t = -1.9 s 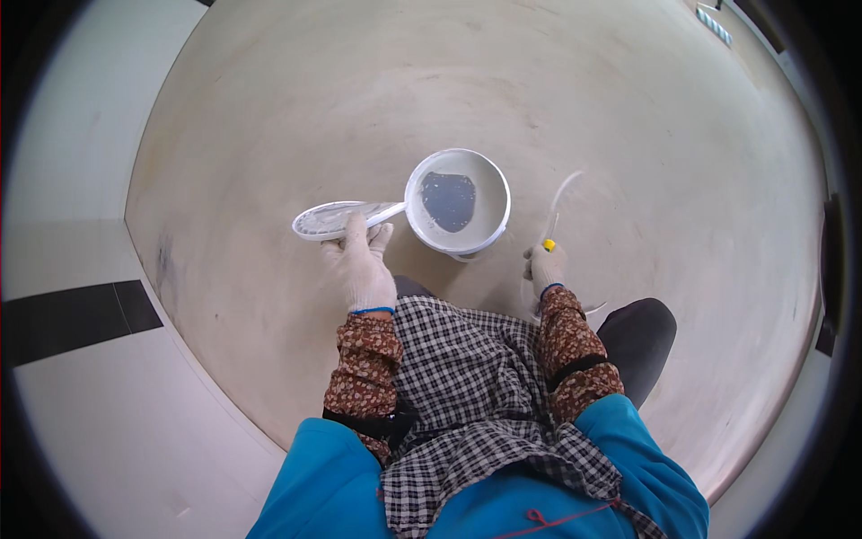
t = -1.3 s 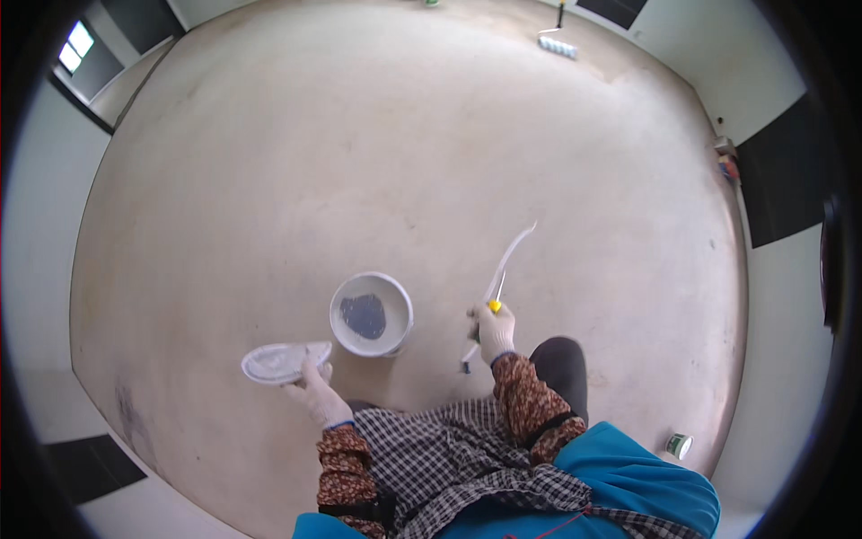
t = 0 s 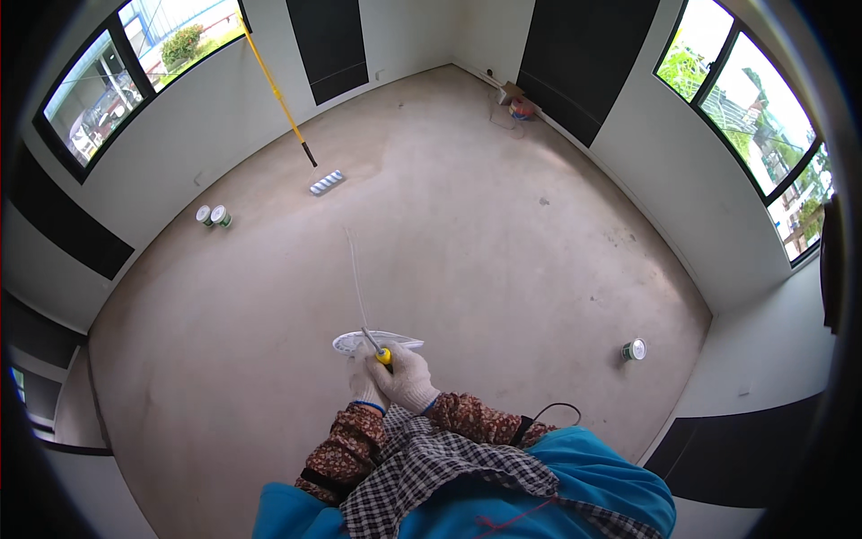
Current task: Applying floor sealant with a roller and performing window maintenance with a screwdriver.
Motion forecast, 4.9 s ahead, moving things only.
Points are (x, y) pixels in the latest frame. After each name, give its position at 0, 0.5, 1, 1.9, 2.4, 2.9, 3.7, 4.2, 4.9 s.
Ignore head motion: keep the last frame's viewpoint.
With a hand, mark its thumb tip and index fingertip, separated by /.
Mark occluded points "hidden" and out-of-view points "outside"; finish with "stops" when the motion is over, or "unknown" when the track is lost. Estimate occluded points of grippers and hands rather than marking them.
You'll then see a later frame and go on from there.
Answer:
white plastic bucket lid: (374, 341) (551, 337) (471, 376) (271, 435) (314, 467) (210, 474) (164, 491) (184, 488) (242, 483)
yellow and green screwdriver: (381, 353) (563, 343) (462, 363) (293, 437) (296, 463) (203, 469) (159, 486) (179, 484) (239, 484)
white plastic seal strip: (357, 286) (550, 321) (438, 331) (264, 404) (269, 447) (184, 450) (144, 471) (161, 469) (228, 480)
blue-striped paint roller: (326, 182) (326, 182) (326, 182) (467, 325) (522, 362) (368, 449) (253, 469) (188, 381) (210, 415)
yellow extension pole: (273, 88) (273, 88) (273, 88) (585, 211) (691, 346) (447, 508) (285, 509) (243, 438) (241, 427)
left hand: (369, 345)/(386, 345) (526, 348)/(532, 344) (449, 357)/(456, 354) (266, 431)/(275, 436) (279, 466)/(295, 469) (192, 466)/(203, 470) (155, 490)/(162, 492) (169, 486)/(179, 490) (236, 488)/(241, 487)
right hand: (373, 360)/(379, 352) (562, 350)/(561, 344) (465, 366)/(471, 346) (522, 268)/(528, 256) (660, 353)/(665, 349) (458, 531)/(471, 520) (294, 537)/(305, 536) (260, 471)/(269, 474) (251, 436)/(254, 433)

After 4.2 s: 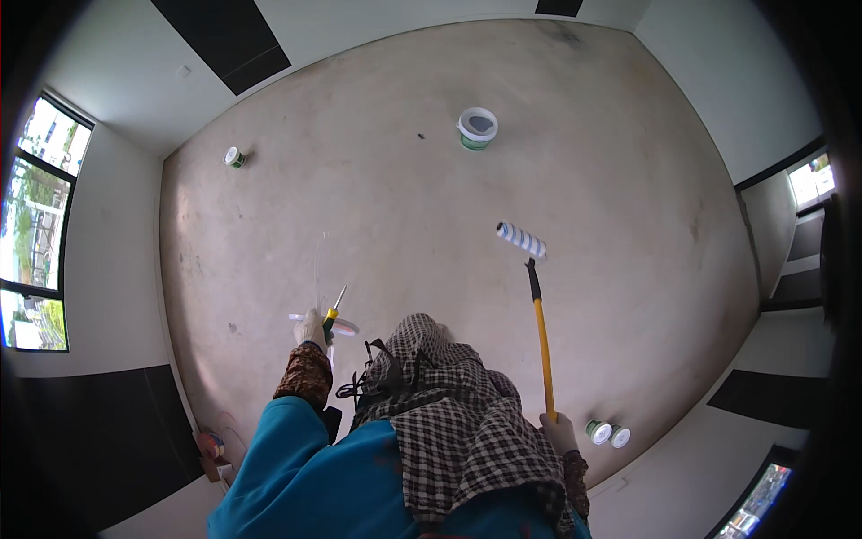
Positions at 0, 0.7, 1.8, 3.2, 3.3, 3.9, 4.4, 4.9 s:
white plastic bucket lid: (335, 325) (316, 305) (302, 301) (304, 301) (304, 301) (304, 304) (303, 295) (353, 288)
yellow and green screwdriver: (331, 314) (313, 303) (301, 300) (303, 300) (303, 300) (303, 302) (301, 293) (350, 285)
white plastic seal strip: (319, 276) (304, 290) (293, 292) (295, 292) (295, 292) (295, 295) (293, 285) (342, 284)
blue-striped paint roller: (521, 240) (374, 220) (353, 236) (352, 241) (353, 241) (351, 244) (345, 222) (402, 227)
yellow extension pole: (545, 364) (384, 266) (356, 265) (358, 265) (359, 265) (358, 268) (356, 250) (431, 255)
left hand: (311, 307)/(321, 320) (305, 303)/(310, 307) (295, 300)/(299, 303) (296, 300)/(300, 303) (297, 300)/(301, 303) (297, 303)/(301, 306) (294, 294)/(299, 297) (345, 286)/(349, 290)
right hand: (542, 416)/(543, 422) (384, 284)/(391, 284) (353, 276)/(359, 277) (357, 275)/(363, 276) (357, 275)/(363, 276) (356, 278)/(362, 279) (354, 261)/(359, 266) (429, 257)/(436, 262)

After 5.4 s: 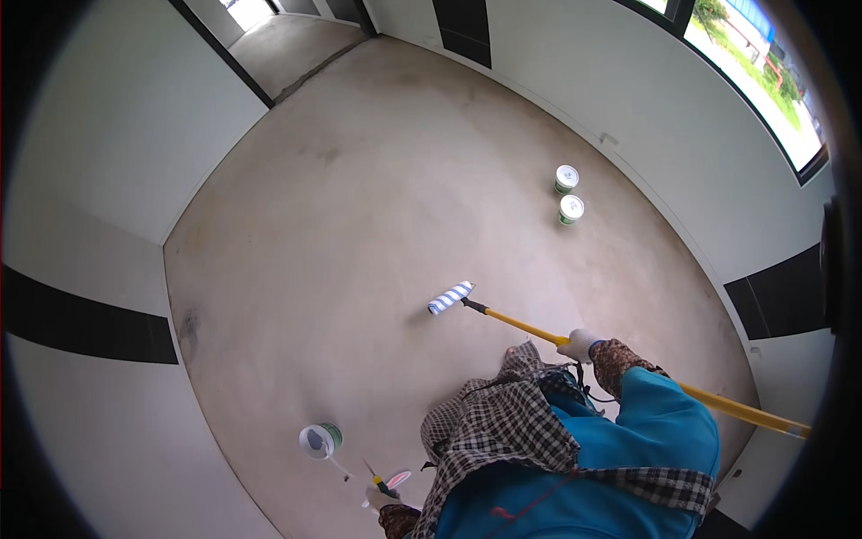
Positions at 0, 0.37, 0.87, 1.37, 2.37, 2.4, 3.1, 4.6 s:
white plastic bucket lid: (395, 481) (374, 461) (349, 438) (337, 441) (341, 454) (342, 456) (345, 463) (304, 331)
yellow and green screwdriver: (377, 481) (357, 459) (337, 440) (331, 440) (330, 465) (332, 467) (330, 475) (312, 325)
white plastic seal strip: (342, 469) (335, 442) (312, 417) (312, 416) (300, 440) (300, 442) (313, 462) (309, 307)
blue-striped paint roller: (451, 298) (420, 307) (385, 302) (382, 285) (365, 329) (370, 334) (454, 246) (454, 246)
yellow extension pole: (555, 340) (525, 375) (515, 378) (477, 367) (479, 242) (485, 244) (540, 244) (405, 290)
left hand: (366, 487)/(381, 489) (338, 461)/(351, 464) (328, 438)/(338, 440) (315, 440)/(323, 442) (316, 472)/(329, 469) (315, 474)/(328, 471) (315, 481)/(327, 478) (298, 323)/(301, 330)
right hand: (555, 352)/(572, 350) (524, 389)/(538, 391) (524, 398)/(533, 393) (508, 417)/(522, 412) (511, 232)/(512, 226) (515, 229)/(516, 223) (555, 242)/(560, 233) (411, 343)/(417, 350)

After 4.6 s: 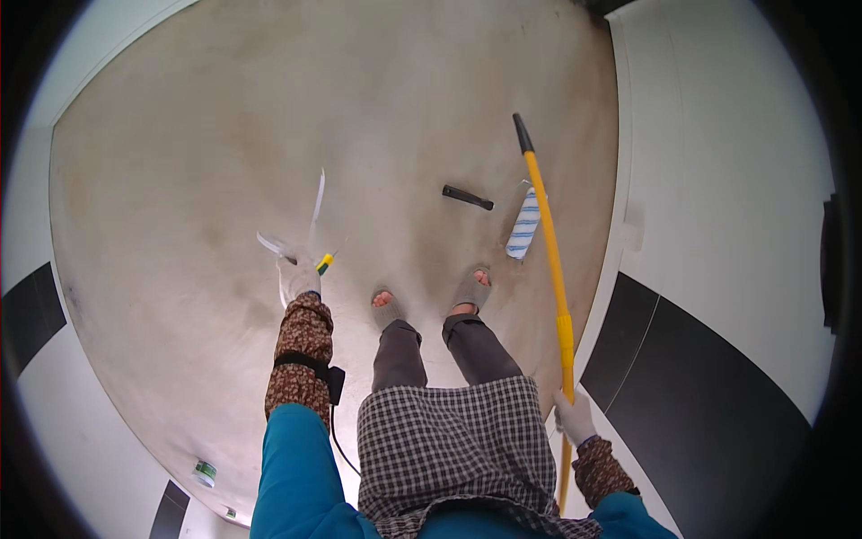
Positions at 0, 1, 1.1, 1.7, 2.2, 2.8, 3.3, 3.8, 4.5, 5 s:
white plastic bucket lid: (276, 247) (364, 253) stops
yellow and green screwdriver: (325, 263) hidden hidden (355, 281) stops
white plastic seal strip: (315, 216) (319, 242) stops
blue-striped paint roller: (523, 224) (520, 224) (527, 200) (451, 92) (343, 34) outside outside hidden hidden hidden
yellow extension pole: (562, 310) (534, 309) (527, 319) (519, 407) (499, 426) (486, 421) outside outside outside outside
left hand: (299, 249)/(293, 260) (503, 232)/(497, 226) (518, 237)/(508, 230) (619, 231)/(614, 253) (672, 417)/(646, 408) outside/(631, 531) (678, 538)/outside unknown
right hand: (555, 393)/(558, 403) (554, 404)/(553, 409) (547, 421)/(545, 425) (550, 498)/(553, 494) (519, 469)/(520, 459) (500, 448)/(502, 435) outside outside outside outside/(530, 526)

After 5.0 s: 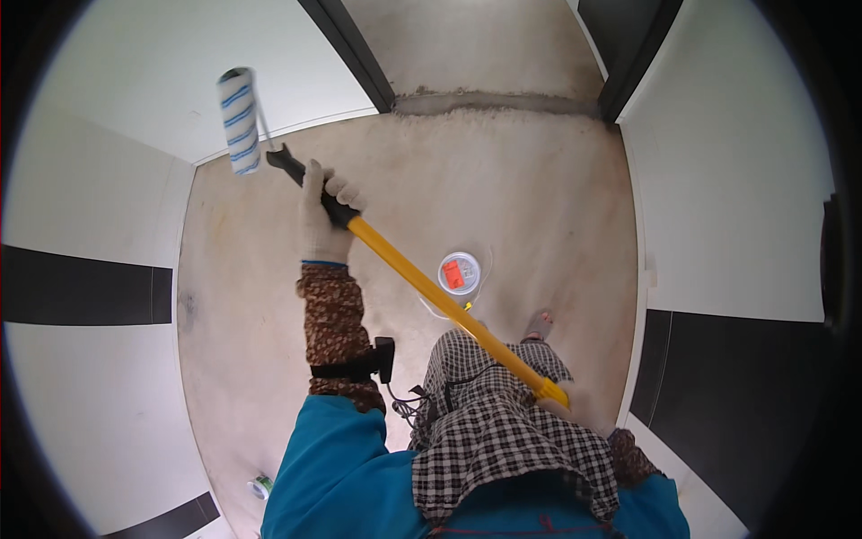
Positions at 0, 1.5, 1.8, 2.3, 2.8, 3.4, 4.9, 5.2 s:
white plastic bucket lid: (458, 274) (458, 274) (458, 274) (458, 274) (458, 274) (458, 274) (365, 269) (371, 273)
yellow and green screwdriver: (467, 306) (467, 306) (467, 306) (467, 306) (467, 306) (467, 306) (307, 284) (313, 288)
white plastic seal strip: (434, 313) (434, 313) (434, 313) (434, 313) (434, 313) (434, 313) (290, 316) (293, 319)
blue-striped paint roller: (240, 121) (276, 182) (234, 203) (186, 260) (177, 392) (215, 333) (293, 248) (293, 248)
yellow extension pole: (455, 313) (457, 307) (413, 312) (349, 331) (270, 382) (261, 267) (266, 253) (266, 253)
left hand: (311, 162)/(326, 179) (322, 209)/(325, 229) (289, 224)/(292, 243) (242, 265)/(247, 279) (210, 361)/(222, 359) (229, 382)/(237, 381) (313, 289)/(309, 288) (315, 293)/(312, 293)
right hand: (538, 405)/(549, 400) (512, 336)/(529, 335) (476, 355)/(499, 351) (397, 376)/(413, 376) (217, 455)/(211, 454) (217, 316)/(223, 299) (326, 282)/(316, 266) (328, 281)/(329, 265)

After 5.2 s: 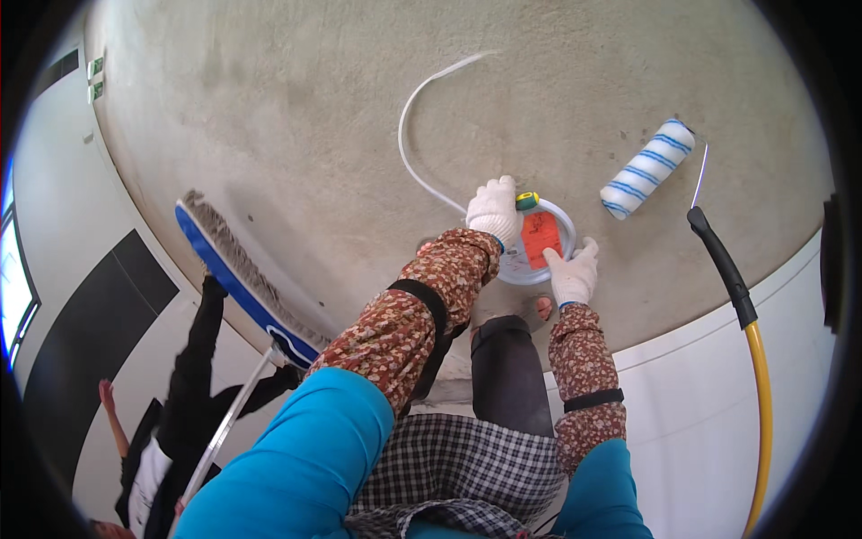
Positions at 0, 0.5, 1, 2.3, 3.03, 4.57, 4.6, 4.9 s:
yellow and green screwdriver: (525, 201) (451, 209) (346, 136) hidden hidden hidden hidden hidden
white plastic seal strip: (403, 135) (361, 122) (401, 89) hidden hidden hidden hidden hidden
left hand: (512, 210)/(506, 191) (435, 219)/(436, 208) (352, 151)/(326, 139) unknown
right hand: (551, 251)/(587, 241) (563, 248)/(577, 247) (579, 247)/(589, 233) unknown

